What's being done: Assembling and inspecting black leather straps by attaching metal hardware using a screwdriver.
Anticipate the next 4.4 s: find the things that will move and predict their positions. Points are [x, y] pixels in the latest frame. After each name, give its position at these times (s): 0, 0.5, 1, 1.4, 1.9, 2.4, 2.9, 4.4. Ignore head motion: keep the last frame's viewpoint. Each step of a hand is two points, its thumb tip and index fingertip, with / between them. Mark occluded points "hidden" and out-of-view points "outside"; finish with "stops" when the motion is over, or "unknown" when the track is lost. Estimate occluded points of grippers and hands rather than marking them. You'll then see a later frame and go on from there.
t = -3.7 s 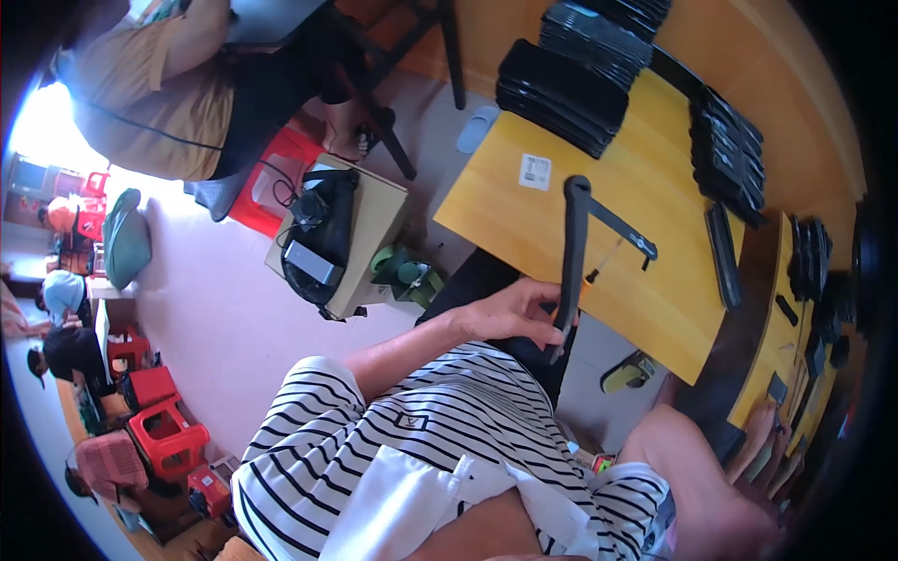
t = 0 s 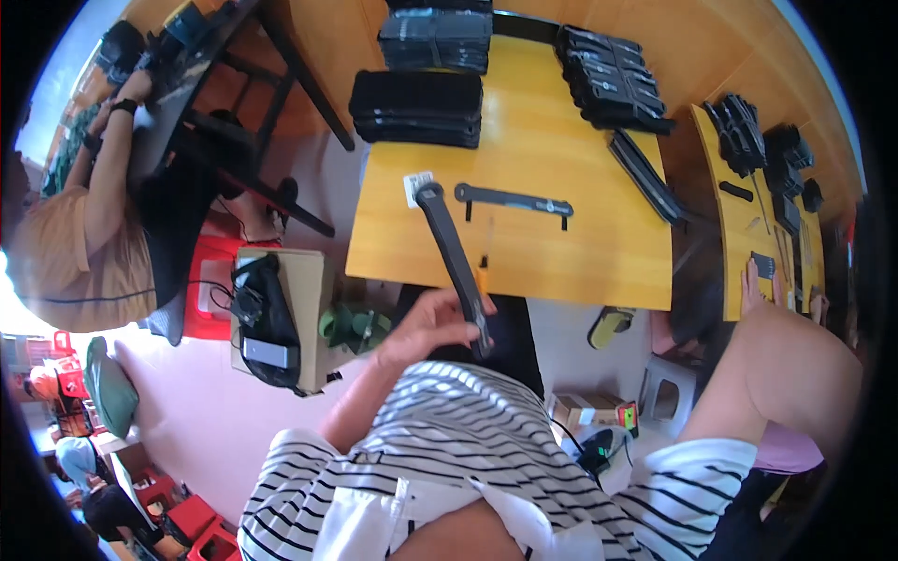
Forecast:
bunch of black straps: [453, 259] [446, 233] [411, 212] [398, 215] [400, 218] [396, 218] [383, 236] [401, 248]
orange-handled screwdriver: [484, 264] [477, 232] [536, 261] [494, 284] [496, 290] [493, 292] [492, 292] [507, 299]
left hand: [476, 332]/[487, 307] [475, 304]/[484, 277] [439, 237]/[447, 228] [445, 242]/[440, 224] [453, 246]/[447, 226] [457, 249]/[444, 230] [463, 256]/[442, 234] [474, 279]/[459, 252]

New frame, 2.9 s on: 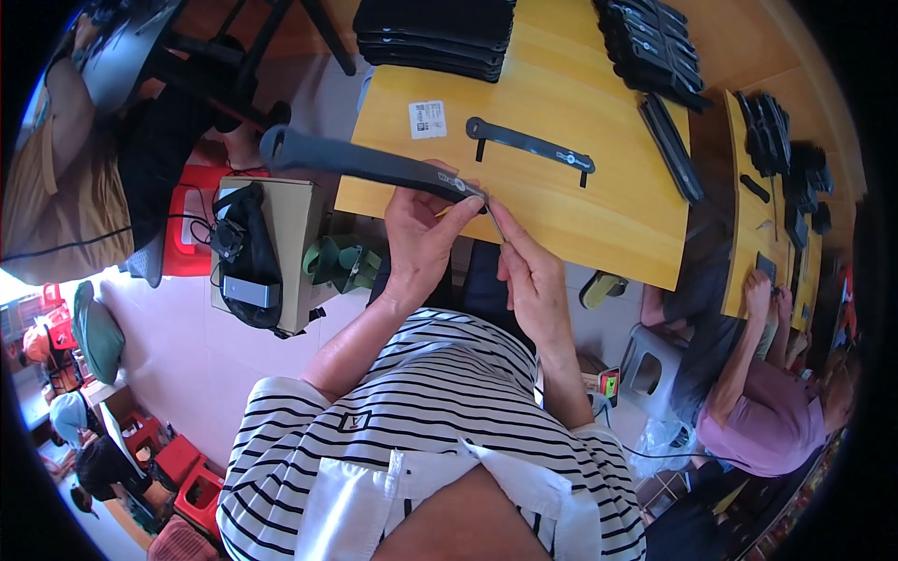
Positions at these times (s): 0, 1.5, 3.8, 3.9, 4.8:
bunch of black straps: [386, 168] [406, 184] [428, 169] [429, 171] [458, 191]
orange-handled screwdriver: [505, 247] [520, 254] [513, 260] stops
left hand: [478, 201]/[455, 173] [487, 230]/[474, 196] [467, 212]/[470, 189] [466, 213]/[471, 191] [476, 223]/[494, 218]
right hand: [503, 246]/[497, 200] [520, 236]/[501, 198] [513, 263]/[501, 222] [515, 264]/[500, 225] [506, 262]/[493, 237]

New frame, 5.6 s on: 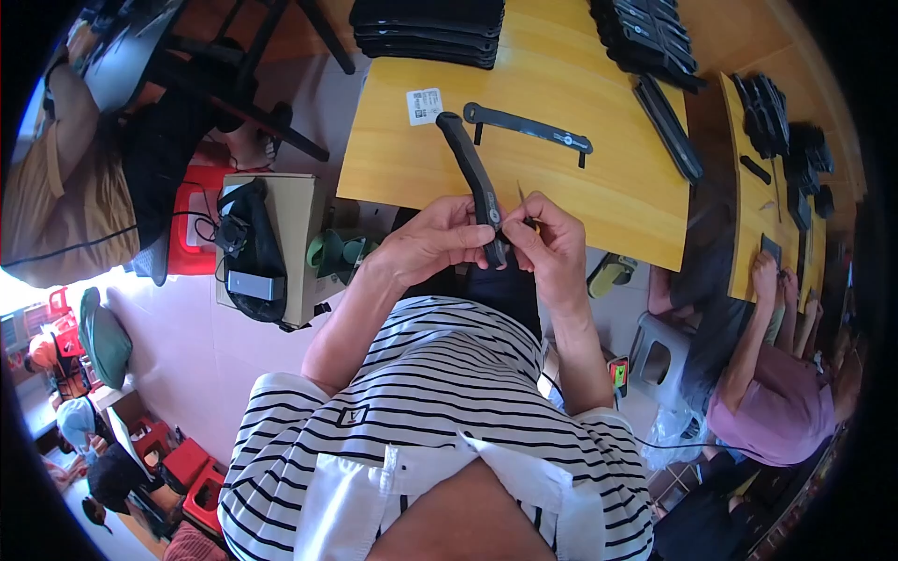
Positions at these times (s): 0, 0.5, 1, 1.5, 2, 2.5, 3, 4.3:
bunch of black straps: [477, 182] [500, 205] [498, 200] [520, 217] [518, 203] [415, 164] [408, 136] [408, 136]
single black strap: hidden [527, 182] [516, 209] [566, 165] [607, 97] [694, 116] [580, 202] [525, 133]
orange-handled screwdriver: [532, 223] [569, 138] [547, 183] [607, 150] [656, 72] [756, 124] [685, 211] [608, 160]
left hand: [492, 225]/[503, 217] [486, 260]/[509, 248] [484, 188]/[513, 208] [501, 224]/[524, 240] [486, 230]/[506, 243] [416, 181]/[428, 182] [438, 175]/[426, 150] [463, 123]/[457, 125]
right hand: [505, 228]/[510, 228] [551, 137]/[551, 145] [526, 186]/[526, 191] [601, 116]/[601, 126] [644, 40]/[648, 45] [738, 90]/[735, 91] [661, 210]/[654, 202] [584, 157]/[586, 155]

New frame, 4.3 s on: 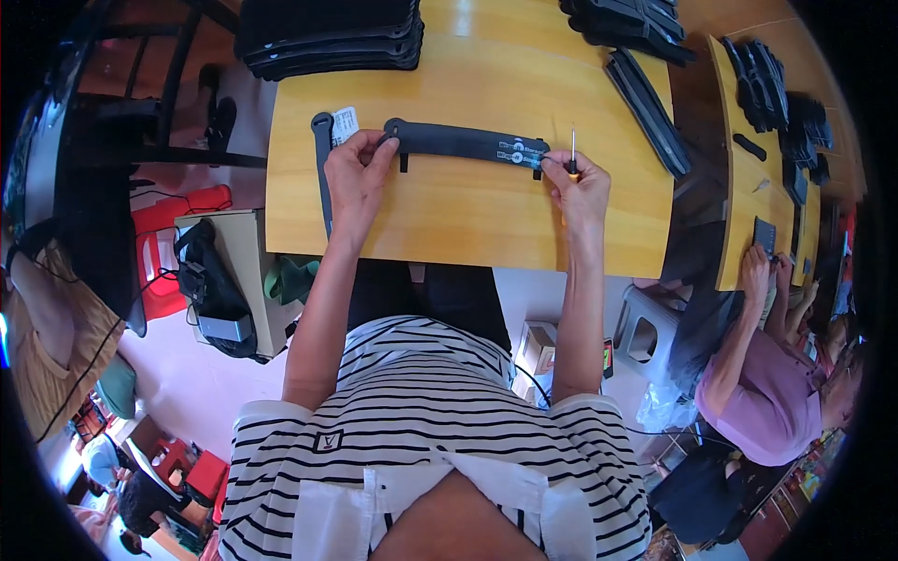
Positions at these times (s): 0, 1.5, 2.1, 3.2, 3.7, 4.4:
right hand: [543, 162]/[545, 158] [552, 156]/[562, 150] stops

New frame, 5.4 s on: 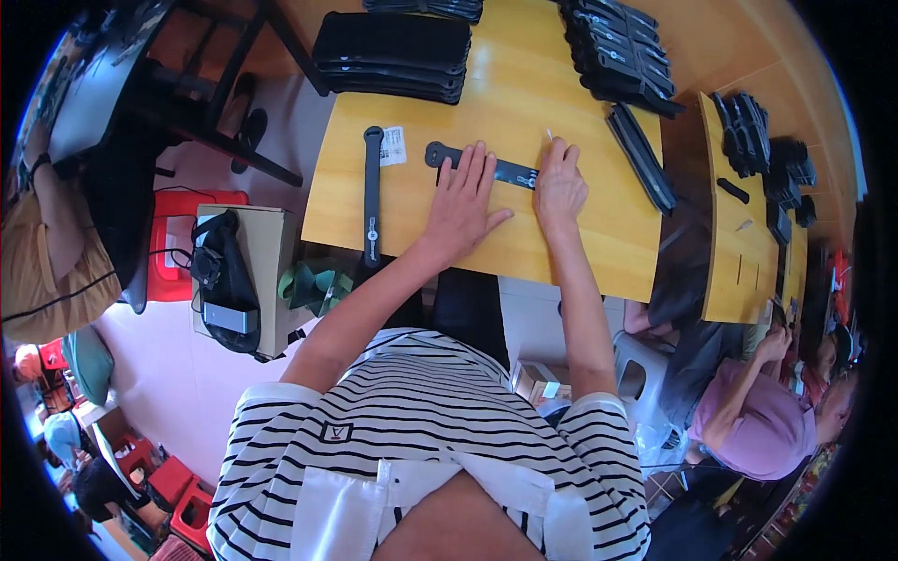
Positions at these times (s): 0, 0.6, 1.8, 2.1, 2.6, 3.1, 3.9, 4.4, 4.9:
bunch of black straps: [372, 194] [373, 155] [381, 189] [370, 180] [358, 182] [348, 264] [347, 210] [333, 251] [378, 328]
orange-handled screwdriver: [551, 146] [605, 182] [476, 297] [460, 283] [461, 283] [461, 293] [467, 291] [463, 289] [458, 309]
left hand: [508, 211]/[490, 154] [416, 186]/[373, 147] [405, 216]/[419, 213] [414, 223]/[422, 210] [418, 232]/[420, 210] [429, 254]/[420, 229] [407, 238]/[409, 218] [420, 263]/[411, 234] [437, 276]/[428, 255]
right hand: [550, 154]/[556, 152] [590, 170]/[594, 166] [473, 268]/[456, 243] [459, 281]/[452, 236] [457, 277]/[450, 233] [455, 272]/[452, 227] [462, 295]/[457, 237] [459, 289]/[452, 238] [453, 281]/[446, 236]

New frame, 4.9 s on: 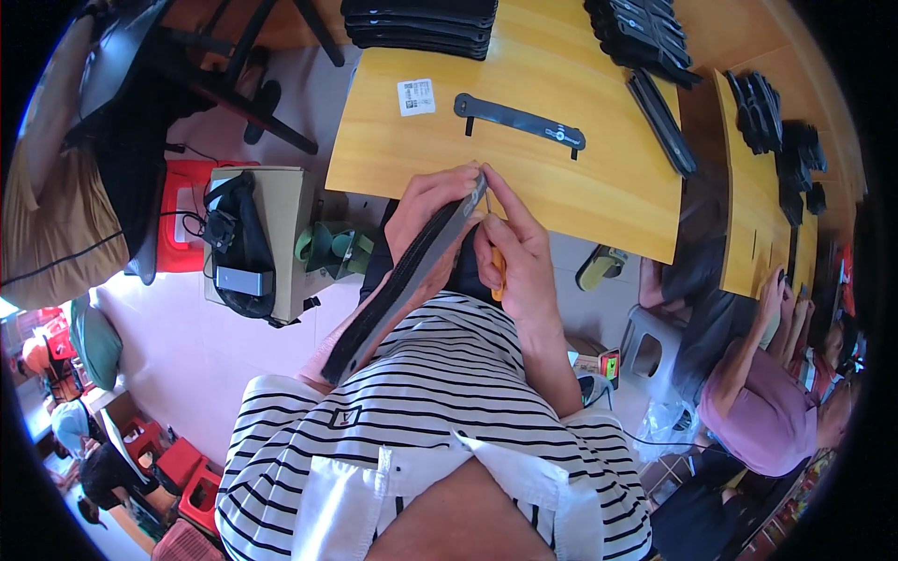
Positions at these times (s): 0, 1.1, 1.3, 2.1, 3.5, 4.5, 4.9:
bunch of black straps: [411, 271] [376, 141] [381, 138] [380, 146] [434, 156] [458, 169] [461, 175]
orange-handled screwdriver: [495, 250] [505, 221] [504, 222] [503, 218] [499, 233] [511, 239] [535, 238]
left hand: [477, 211]/[470, 186] [450, 177]/[450, 152] [441, 176]/[447, 157] [441, 181]/[449, 164] [441, 168]/[468, 175] [470, 218]/[490, 199] [477, 222]/[491, 210]
right hand: [491, 220]/[482, 176] [499, 214]/[488, 183] [499, 217]/[486, 191] [501, 219]/[486, 195] [498, 233]/[477, 200] [501, 238]/[484, 214] [507, 240]/[499, 219]

